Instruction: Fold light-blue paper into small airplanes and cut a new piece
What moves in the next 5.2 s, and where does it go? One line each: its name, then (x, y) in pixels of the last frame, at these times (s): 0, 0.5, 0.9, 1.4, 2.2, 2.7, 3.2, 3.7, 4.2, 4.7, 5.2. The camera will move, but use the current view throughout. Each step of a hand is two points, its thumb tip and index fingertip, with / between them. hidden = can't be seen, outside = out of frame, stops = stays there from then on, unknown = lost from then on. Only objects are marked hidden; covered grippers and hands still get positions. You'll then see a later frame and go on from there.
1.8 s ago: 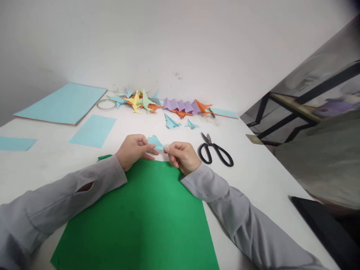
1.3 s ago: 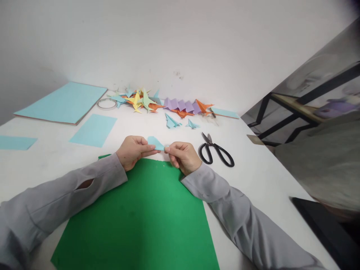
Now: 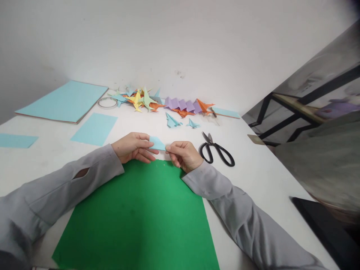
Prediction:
light-blue partly folded paper airplane: (157, 144) (156, 144) (156, 143) (154, 144) (159, 139) (160, 138) (163, 145) (162, 148) (164, 148) (164, 148) (164, 151)
left hand: (158, 146)/(150, 145) (155, 146)/(152, 148) (158, 148)/(152, 149) (164, 148)/(156, 144) (164, 146)/(159, 153) (157, 140)/(157, 150) (157, 146)/(160, 145) (160, 152)/(166, 148) (160, 150)/(162, 150) stops
right hand: (165, 147)/(168, 152) (164, 147)/(169, 153) (163, 147)/(167, 153) (161, 151)/(165, 155) (160, 149)/(157, 155) (161, 150)/(167, 151) (164, 147)/(165, 147) (164, 148)/(164, 152) (165, 147)/(164, 148) (162, 151)/(167, 142) (160, 150)/(164, 147)

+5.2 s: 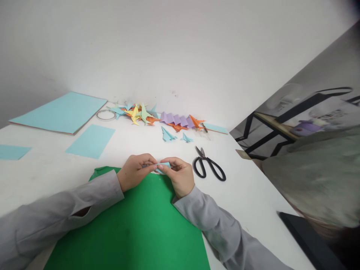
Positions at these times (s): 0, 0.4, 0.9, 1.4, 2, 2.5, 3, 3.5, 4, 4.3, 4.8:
right hand: (158, 165)/(161, 162) (157, 165)/(160, 162) (158, 165)/(159, 163) (159, 163)/(160, 164) (166, 158)/(161, 155) (169, 157)/(161, 155) (155, 173)/(157, 166) (159, 163)/(165, 165) (156, 171)/(158, 162) (155, 169)/(160, 164) (158, 166)/(159, 170)

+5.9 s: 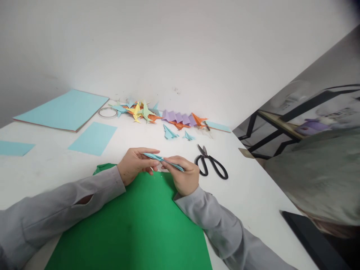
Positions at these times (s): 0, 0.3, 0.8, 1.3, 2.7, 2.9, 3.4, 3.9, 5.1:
light-blue partly folded paper airplane: (163, 160) (165, 163) (161, 163) (161, 177) (162, 182) (164, 184) stops
left hand: (162, 161)/(160, 154) (160, 158)/(157, 161) (155, 153)/(154, 154) (160, 162)/(158, 168) (161, 160)/(161, 168) (163, 160)/(161, 169) (163, 164)/(158, 170) (163, 163)/(157, 171) (162, 156)/(155, 166)
right hand: (163, 163)/(162, 162) (167, 165)/(162, 162) (169, 160)/(162, 156) (159, 165)/(154, 173) (156, 169)/(154, 177) (158, 169)/(155, 178) (157, 169)/(155, 179) (155, 168)/(153, 179) (156, 167)/(155, 176)

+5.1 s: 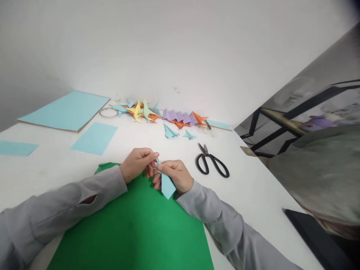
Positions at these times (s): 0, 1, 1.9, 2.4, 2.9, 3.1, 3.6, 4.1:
light-blue partly folded paper airplane: (165, 181) (160, 164) (159, 160) (159, 159) (158, 160) (158, 164) (158, 165) (157, 167)
left hand: (162, 155)/(155, 165) (162, 163)/(159, 161) (160, 156)/(155, 158) (158, 155)/(154, 157) (158, 158)/(155, 158) (159, 159)/(157, 159) stops
right hand: (157, 166)/(156, 175) (158, 164)/(153, 171) (160, 161)/(158, 165) (158, 164)/(160, 156) (157, 163)/(162, 163) (158, 161)/(162, 165) (158, 161)/(162, 166) (158, 162)/(157, 167)

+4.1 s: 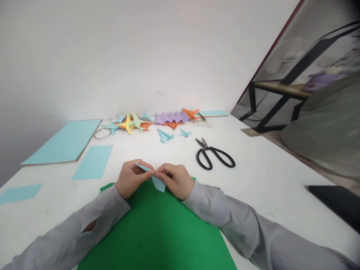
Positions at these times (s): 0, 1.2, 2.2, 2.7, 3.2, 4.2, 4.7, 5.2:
light-blue partly folded paper airplane: (155, 178) (154, 174) (155, 172) (156, 169) (158, 171) (155, 171) stops
left hand: (156, 172)/(153, 171) (155, 170)/(151, 169) (156, 173)/(152, 172) (151, 162)/(150, 163) (156, 166)/(158, 172) (153, 172)/(156, 171) (151, 172)/(154, 174) (150, 175)/(153, 174)
right hand: (155, 173)/(157, 178) (156, 170)/(156, 176) (158, 170)/(160, 176) (168, 160)/(161, 162) (158, 171)/(158, 168) (158, 173)/(161, 174) stops

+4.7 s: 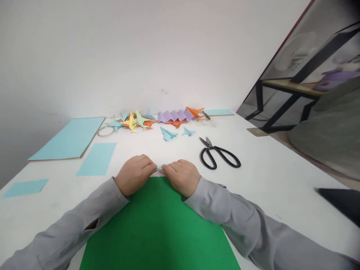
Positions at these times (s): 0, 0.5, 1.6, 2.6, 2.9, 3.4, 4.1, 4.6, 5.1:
left hand: (154, 170)/(157, 172) (153, 172)/(156, 172) (152, 170)/(154, 165) (150, 170)/(155, 164) (155, 173)/(160, 170) (151, 175)/(153, 177) (152, 173)/(157, 172) stops

